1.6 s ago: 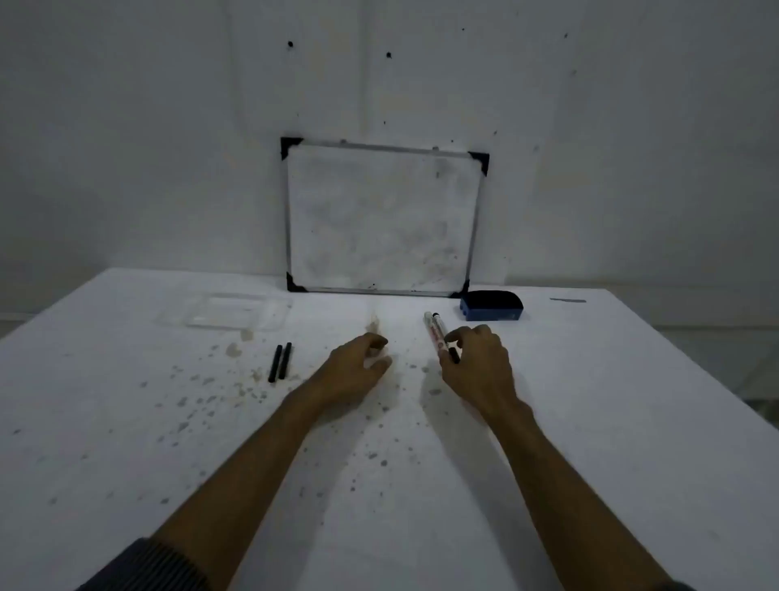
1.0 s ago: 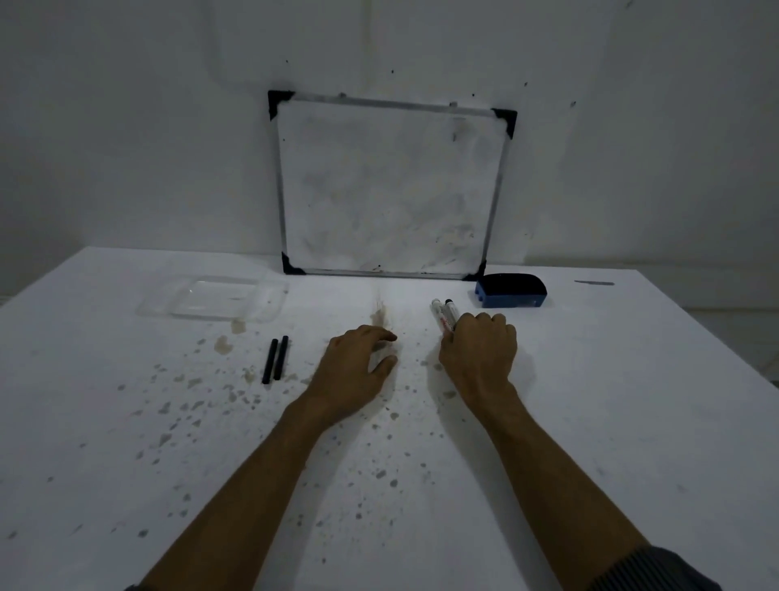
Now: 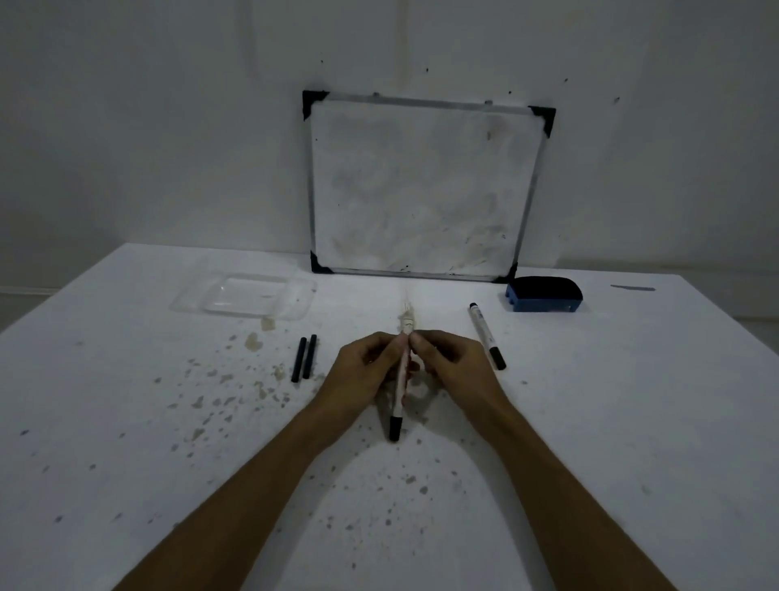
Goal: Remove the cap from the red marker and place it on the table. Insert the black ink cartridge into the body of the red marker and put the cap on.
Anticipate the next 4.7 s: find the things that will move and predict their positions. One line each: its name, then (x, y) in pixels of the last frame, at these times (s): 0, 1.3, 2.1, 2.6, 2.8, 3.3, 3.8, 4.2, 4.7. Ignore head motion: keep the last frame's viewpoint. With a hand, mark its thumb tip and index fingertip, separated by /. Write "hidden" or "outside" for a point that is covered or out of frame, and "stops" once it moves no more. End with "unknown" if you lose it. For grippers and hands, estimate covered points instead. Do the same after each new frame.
white marker with red label: (402, 378) (421, 383) (406, 373) (397, 369) (436, 367) (456, 368) (417, 340) (409, 347) (430, 340)
small white and black end cap: (408, 319) hidden hidden hidden (337, 329) (387, 339) (382, 347) stops
left hand: (400, 334)/(413, 345) (401, 351)/(398, 391) (399, 345)/(393, 376) (387, 335)/(381, 380) (323, 311)/(340, 356) (389, 335)/(383, 341) (383, 339)/(374, 325) (387, 322)/(396, 327) (384, 331)/(411, 348)
right hand: (416, 334)/(407, 332) (413, 363)/(407, 399) (404, 360)/(396, 382) (401, 357)/(389, 370) (436, 355)/(424, 370) (445, 347)/(426, 353) (425, 340)/(413, 330) (421, 344)/(415, 334) (432, 334)/(418, 340)

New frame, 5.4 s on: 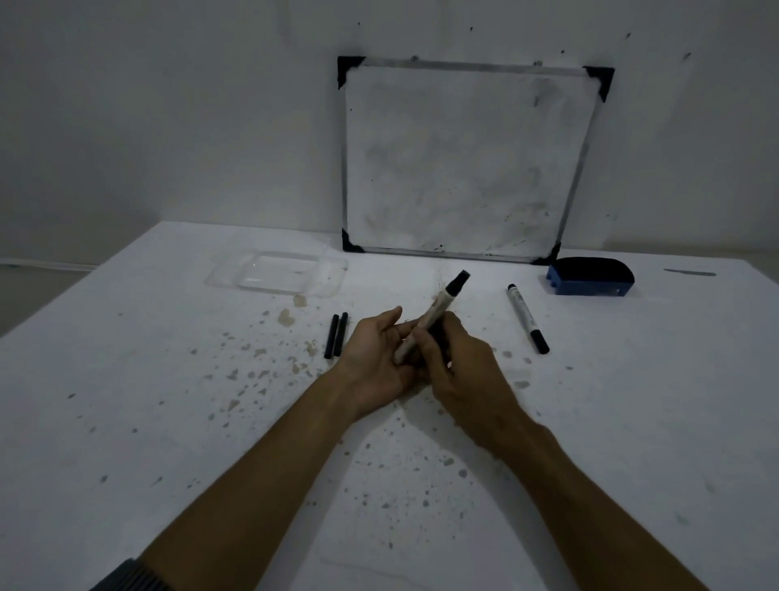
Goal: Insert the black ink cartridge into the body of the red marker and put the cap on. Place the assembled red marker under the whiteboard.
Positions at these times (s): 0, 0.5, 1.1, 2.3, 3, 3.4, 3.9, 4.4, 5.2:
white marker with red label: (432, 316) (445, 313) (490, 310) hidden hidden hidden hidden (468, 340) (468, 340)
black ink cartridge: hidden hidden (430, 356) (367, 331) (271, 261) (276, 269) stops
black ink cartridge: (341, 334) (341, 334) (341, 334) (341, 334) (341, 334) (341, 334) (341, 334) (341, 334) (391, 320)
left hand: (405, 314)/(446, 325) (408, 315)/(445, 325) (433, 347)/(456, 357) (318, 290)/(323, 314) (258, 318)/(219, 299) (265, 311)/(228, 293) (357, 328)/(335, 316) (298, 318)/(299, 303) (368, 310)/(374, 316)
right hand: (420, 332)/(418, 332) (429, 324)/(424, 316) (479, 308)/(467, 325) (398, 325)/(393, 319) (288, 258)/(285, 252) (283, 231)/(282, 234) (425, 331)/(421, 326) (353, 316)/(342, 300) (414, 321)/(412, 316)

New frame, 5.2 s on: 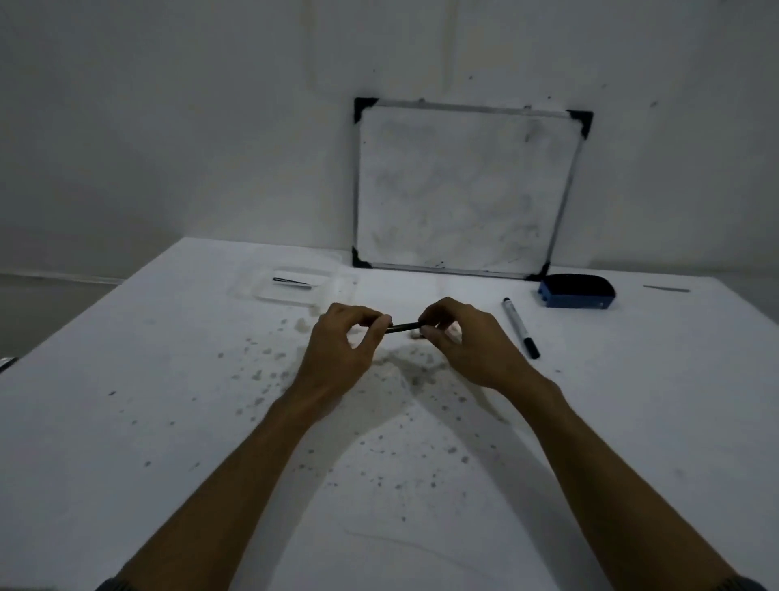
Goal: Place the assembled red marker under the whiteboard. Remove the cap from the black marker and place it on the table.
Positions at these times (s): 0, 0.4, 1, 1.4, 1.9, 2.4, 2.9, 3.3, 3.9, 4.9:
white marker with red label: (469, 346) (469, 346) (493, 310) (447, 328) (442, 337) (441, 336) (400, 313) (414, 316) (445, 334) (437, 328)
small white and black end cap: (417, 334) (417, 334) (417, 334) (417, 334) (417, 334) (417, 334) (417, 334) (446, 330) (474, 316) (458, 313)
black ink cartridge: (403, 327) (483, 316) (528, 294) (496, 310) (484, 320) (461, 324) hidden hidden hidden hidden
left hand: (383, 317)/(388, 323) (451, 319)/(458, 318) (493, 309)/(489, 303) (445, 324)/(448, 337) (441, 333)/(443, 329) (441, 333)/(442, 329) (403, 310)/(403, 309) (413, 315)/(412, 312) (442, 332)/(446, 331) (431, 323)/(436, 346)
right hand: (423, 327)/(421, 323) (514, 314)/(506, 310) (546, 303)/(539, 303) (516, 315)/(511, 308) (508, 318)/(509, 309) (472, 325)/(465, 314) (434, 339)/(430, 317) (434, 329)/(430, 321) (481, 308)/(467, 308) (468, 310)/(460, 305)

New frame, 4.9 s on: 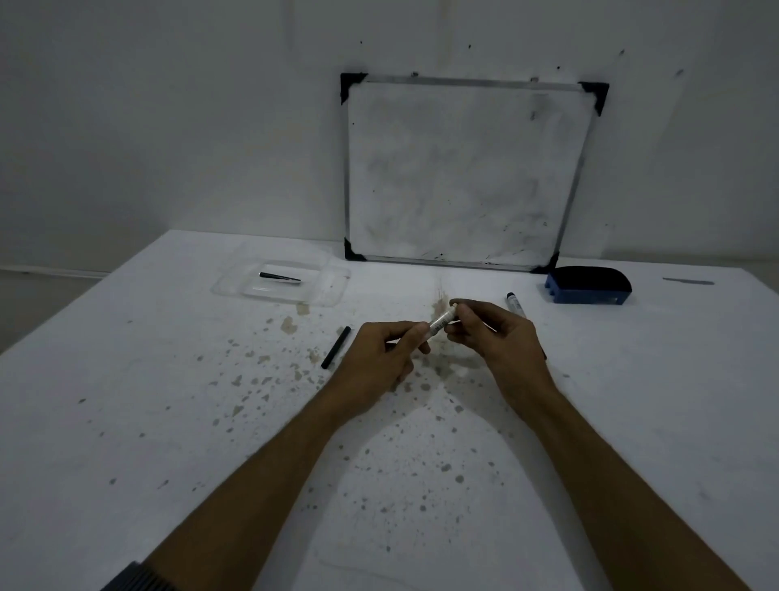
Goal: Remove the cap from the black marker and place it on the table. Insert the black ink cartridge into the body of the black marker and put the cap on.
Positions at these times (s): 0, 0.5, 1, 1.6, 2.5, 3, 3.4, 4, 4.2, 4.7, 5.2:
white marker with red label: (428, 330) (413, 330) (436, 302) (425, 267) (435, 278) (444, 281) (453, 270) (439, 269) stops
small white and black end cap: (452, 313) (435, 282) (416, 275) hidden hidden hidden hidden hidden hidden hidden hidden
white marker with black cap: (516, 306) (516, 306) (516, 306) (516, 306) (516, 306) (516, 306) (532, 309) (487, 293) (453, 331) (449, 349) (457, 355)
small black end cap: (510, 295) (510, 295) (510, 295) (510, 295) (510, 295) (510, 295) (511, 294) (456, 266) (425, 277) (463, 342) hidden
left hand: (422, 325)/(427, 349) (423, 307)/(433, 308) (424, 294)/(436, 298) (436, 328)/(423, 307) (436, 337)/(426, 319) (425, 296)/(429, 282) (439, 271)/(436, 266) (453, 280)/(463, 285) (433, 287)/(442, 288) (453, 340)/(462, 343) (455, 346)/(466, 346)
right hand: (463, 310)/(454, 303) (457, 301)/(458, 285) (442, 315)/(450, 302) (435, 268)/(439, 261) (516, 325)/(535, 308) (513, 330)/(539, 318) (515, 323)/(535, 316) (481, 306)/(480, 303) (446, 323)/(439, 320) (463, 308)/(463, 345) (471, 317)/(469, 362)

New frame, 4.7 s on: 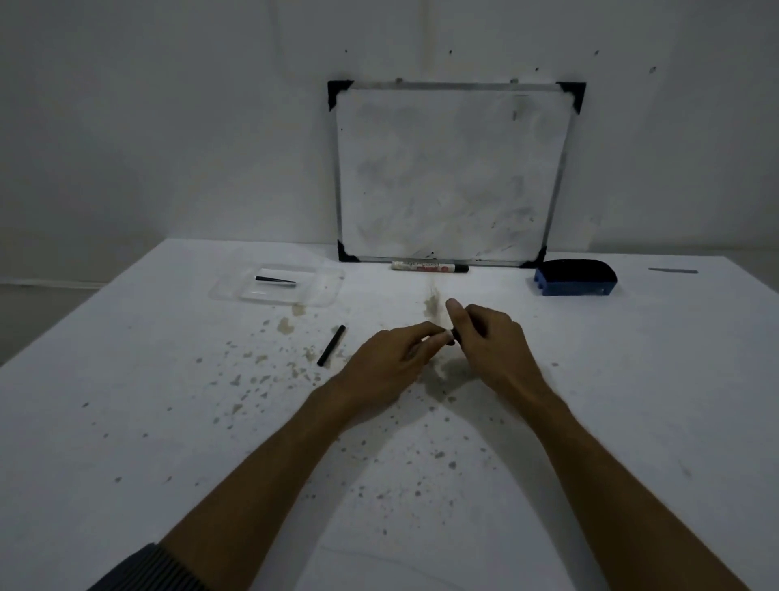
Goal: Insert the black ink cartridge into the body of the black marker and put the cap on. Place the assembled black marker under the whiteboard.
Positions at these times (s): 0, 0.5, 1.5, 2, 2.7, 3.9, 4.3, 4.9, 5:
white marker with black cap: (436, 339) (446, 344) (438, 344) (418, 319) (420, 327) (398, 297) (360, 283) (407, 332) (406, 332)
black ink cartridge: hidden hidden hidden hidden hidden hidden (421, 316) (439, 318) (433, 324)
left hand: (443, 332)/(452, 335) (445, 338)/(456, 338) (439, 341)/(443, 334) (415, 316)/(422, 317) (416, 317)/(410, 295) (409, 292)/(419, 301) (359, 277)/(383, 287) (400, 335)/(393, 342) (402, 340)/(394, 343)
right hand: (452, 302)/(453, 338) (461, 310)/(460, 353) (449, 309)/(452, 357) (454, 316)/(459, 324) (439, 321)/(434, 310) (455, 300)/(431, 307) (439, 319)/(436, 309) (455, 318)/(448, 312) (447, 323)/(441, 319)

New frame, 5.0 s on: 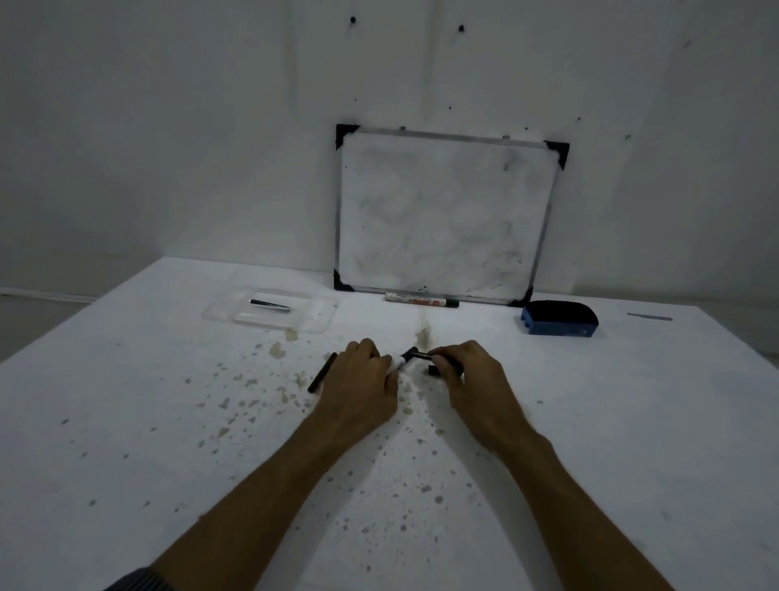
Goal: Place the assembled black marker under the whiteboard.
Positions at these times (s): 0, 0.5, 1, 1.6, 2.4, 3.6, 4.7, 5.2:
black ink cartridge: (323, 373) (323, 373) (323, 373) (323, 373) (323, 373) (324, 373) (423, 338) hidden
white marker with black cap: (398, 363) (375, 390) (375, 390) (375, 390) (380, 319) (255, 376) (385, 357) (384, 360)
black ink cartridge: (425, 356) (322, 318) (269, 293) (262, 303) stops
left hand: (394, 370)/(385, 373) (252, 350)/(234, 345) (251, 347)/(225, 332) (277, 355)/(258, 349) (359, 335)/(342, 307) (279, 341)/(287, 358) (394, 346)/(397, 353) (394, 348)/(396, 349)
right hand: (439, 356)/(432, 351) (339, 321)/(334, 316) (281, 292)/(284, 287) (294, 280)/(293, 281) (380, 323)/(382, 313) (330, 353)/(350, 356) (445, 336)/(446, 328) (429, 341)/(418, 336)

